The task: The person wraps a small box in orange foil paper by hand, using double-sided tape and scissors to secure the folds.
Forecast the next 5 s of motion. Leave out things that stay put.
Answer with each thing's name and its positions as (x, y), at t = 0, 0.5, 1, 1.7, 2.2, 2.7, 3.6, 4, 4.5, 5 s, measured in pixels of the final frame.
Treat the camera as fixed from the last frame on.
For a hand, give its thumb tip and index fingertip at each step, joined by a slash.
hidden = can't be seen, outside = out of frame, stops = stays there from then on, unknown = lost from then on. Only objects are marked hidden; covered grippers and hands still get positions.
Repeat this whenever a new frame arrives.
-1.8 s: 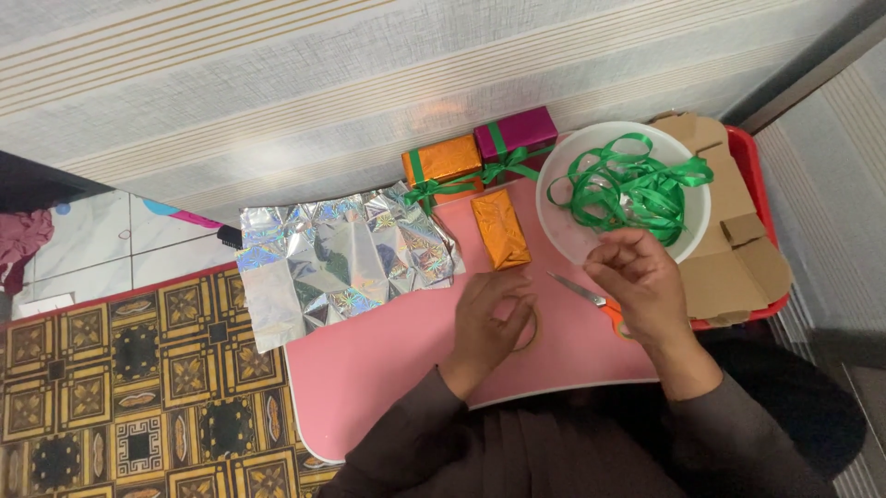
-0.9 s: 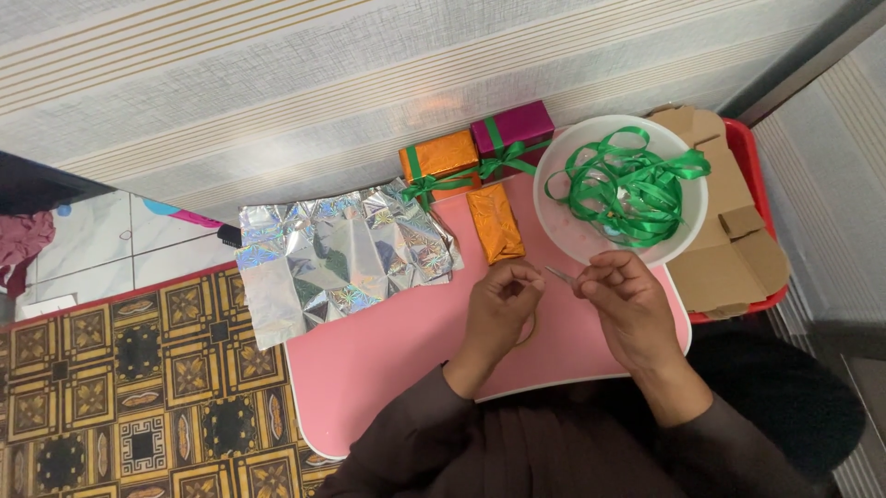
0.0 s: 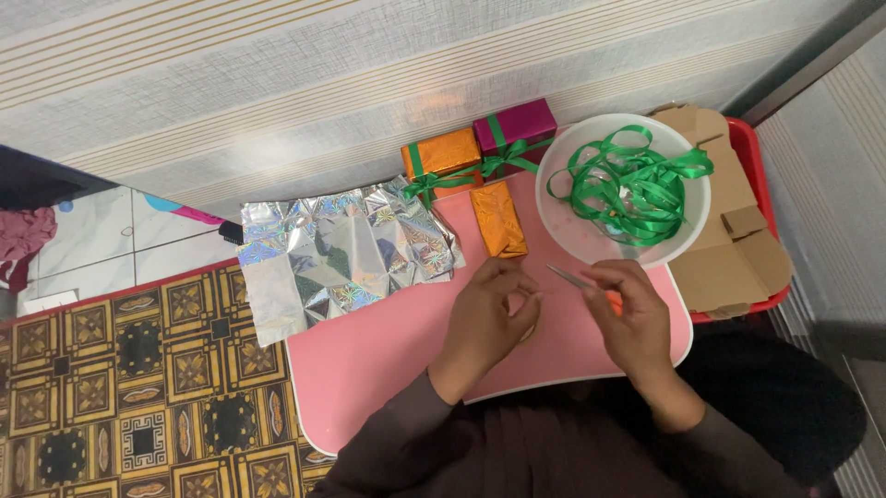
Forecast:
left hand: (537, 298)/(535, 293) (499, 280)/(511, 265) (497, 263)/(496, 235) (501, 263)/(503, 246) (506, 266)/(506, 247) (506, 265)/(506, 249) (502, 262)/(507, 248) (503, 263)/(508, 250) (506, 264)/(504, 242) (515, 266)/(513, 240)
right hand: (582, 288)/(584, 271) (551, 288)/(552, 286) (521, 271)/(525, 243) (520, 277)/(516, 252) (548, 246)/(525, 235) (546, 235)/(521, 235) (531, 250)/(518, 243) (517, 246)/(523, 242) (517, 247)/(525, 237) (518, 250)/(527, 227)

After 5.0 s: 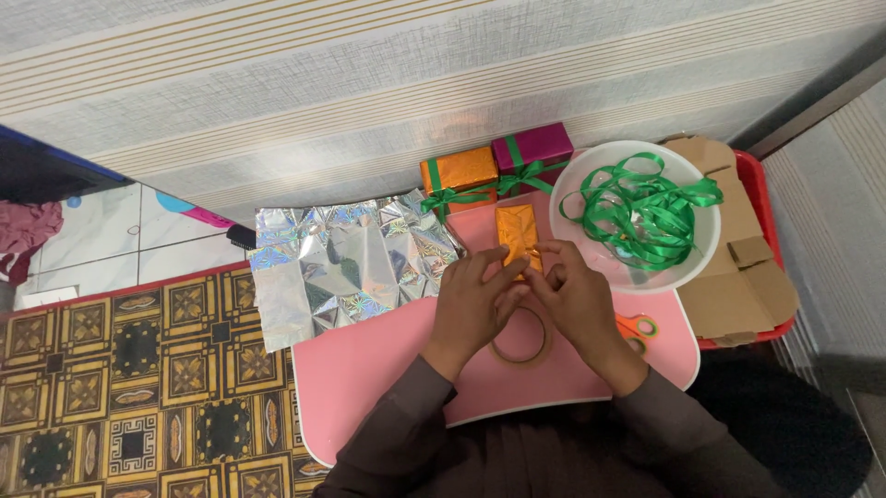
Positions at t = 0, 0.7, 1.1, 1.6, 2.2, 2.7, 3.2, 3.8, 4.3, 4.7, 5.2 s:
small box wrapped in orange foil, no ribbon: (518, 241) (514, 247) (498, 266) (503, 276) (529, 237) (541, 256) (532, 251) (534, 250) (541, 263) stops
roll of tape: (519, 335) (515, 344) (552, 369) stops
left hand: (528, 287)/(527, 262) (522, 259)/(502, 222) (487, 277)/(464, 229) (471, 295)/(433, 238) (503, 276)/(460, 220) (522, 281)/(487, 238) (516, 278)/(484, 243) (507, 267)/(493, 248) (516, 279)/(505, 257) (518, 296)/(502, 253) (501, 287)/(509, 262)
right hand: (531, 272)/(541, 249) (535, 335)/(529, 320) (546, 326)/(545, 310) (548, 312)/(552, 295) (544, 267)/(543, 232) (564, 270)/(566, 226) (563, 277)/(575, 228) (577, 273)/(583, 246) (559, 298)/(572, 248) (547, 297)/(565, 236) (562, 278)/(588, 260)

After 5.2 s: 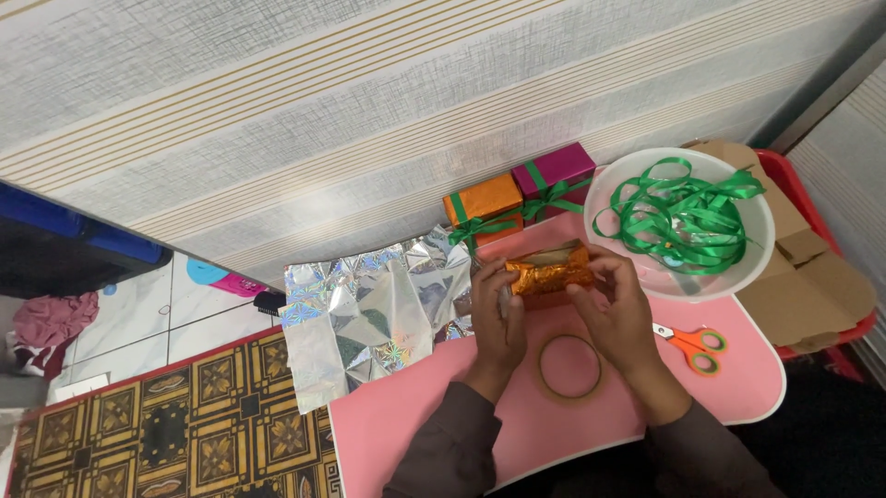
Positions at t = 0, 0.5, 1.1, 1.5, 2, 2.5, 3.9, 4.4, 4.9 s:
left hand: (511, 297)/(515, 275) (509, 295)/(509, 285) (507, 294)/(502, 278) (511, 302)/(512, 284) (512, 301)/(513, 287) (507, 294)/(504, 281) (513, 295)/(516, 289) (517, 289)/(499, 268) (515, 293)/(522, 258)
right hand: (567, 285)/(588, 266) (559, 292)/(588, 249) (568, 320)/(593, 296) (559, 306)/(572, 277) (563, 290)/(570, 274) (563, 280)/(569, 277) (579, 291)/(599, 267) (574, 286)/(586, 251) (564, 284)/(562, 253)

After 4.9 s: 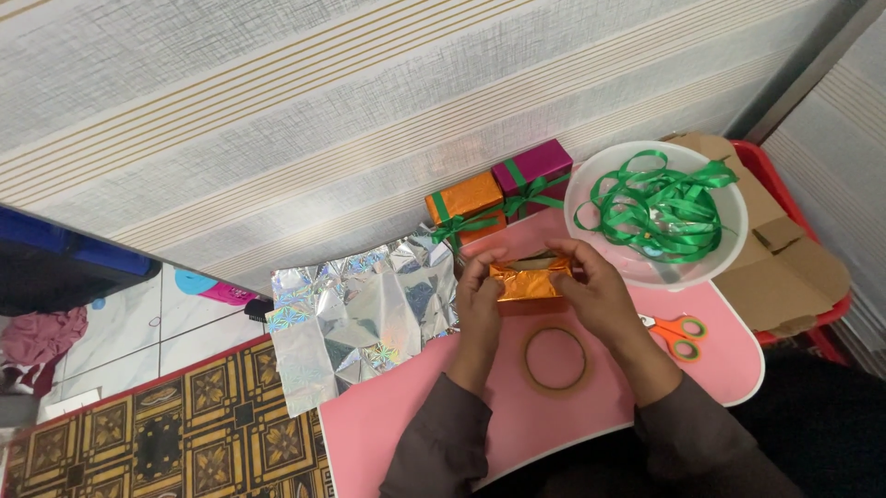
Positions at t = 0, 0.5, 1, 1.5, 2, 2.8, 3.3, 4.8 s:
left hand: (500, 289)/(505, 254) (497, 272)/(482, 256) (535, 309)/(532, 285) (534, 301)/(530, 275) (535, 301)/(529, 276) (537, 300)/(530, 275) (536, 300)/(530, 277) (540, 294)/(526, 277)
right hand: (547, 278)/(544, 247) (550, 263)/(574, 261) (552, 267)/(572, 246) (550, 268)/(570, 244) (556, 283)/(567, 264) (546, 290)/(548, 246) (562, 266)/(552, 250) (560, 254)/(557, 225)

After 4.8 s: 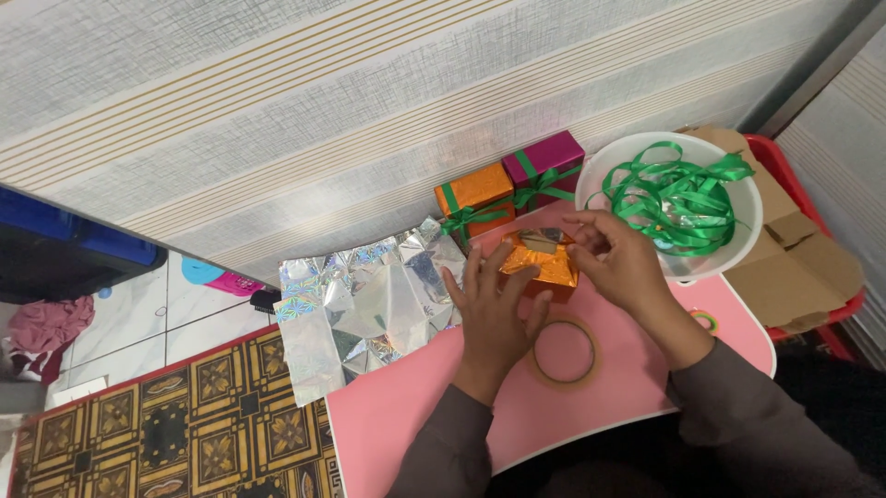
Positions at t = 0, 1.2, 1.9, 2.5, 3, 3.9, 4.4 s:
small box wrapped in orange foil, no ribbon: (540, 263) (550, 263) (554, 274) stops
left hand: (549, 291)/(535, 273) (562, 307)/(539, 258) (531, 304)/(544, 266) (534, 304)/(524, 280) (529, 293)/(520, 288) (524, 283)/(519, 284) (524, 281)/(515, 262)
right hand: (570, 251)/(568, 221) (577, 327)/(580, 288) (584, 291)/(569, 260) (584, 288)/(579, 271) (584, 283)/(578, 271) (582, 269)/(576, 265) (582, 269)/(578, 263)

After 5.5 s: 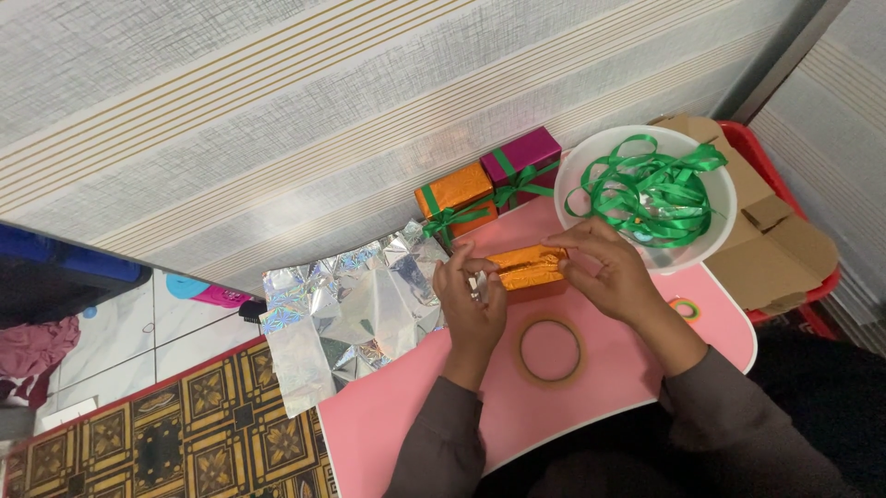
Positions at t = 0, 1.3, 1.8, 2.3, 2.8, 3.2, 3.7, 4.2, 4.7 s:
roll of tape: (550, 350) (550, 350) (550, 350) (550, 350) (550, 350) (550, 350) (550, 350) (530, 347) (538, 343)
left hand: (492, 274)/(474, 241) (489, 278)/(464, 237) (493, 280)/(473, 246) (499, 278)/(475, 245) (517, 289)/(517, 264) (520, 304)/(513, 265) (505, 291)/(511, 266) stops
right hand: (561, 262)/(546, 243) (563, 264)/(532, 265) (556, 264)/(539, 229) (553, 264)/(549, 236) (554, 263)/(545, 257) (557, 275)/(545, 258) (602, 327)/(594, 316) (538, 326)/(535, 304) (558, 329)/(552, 315)

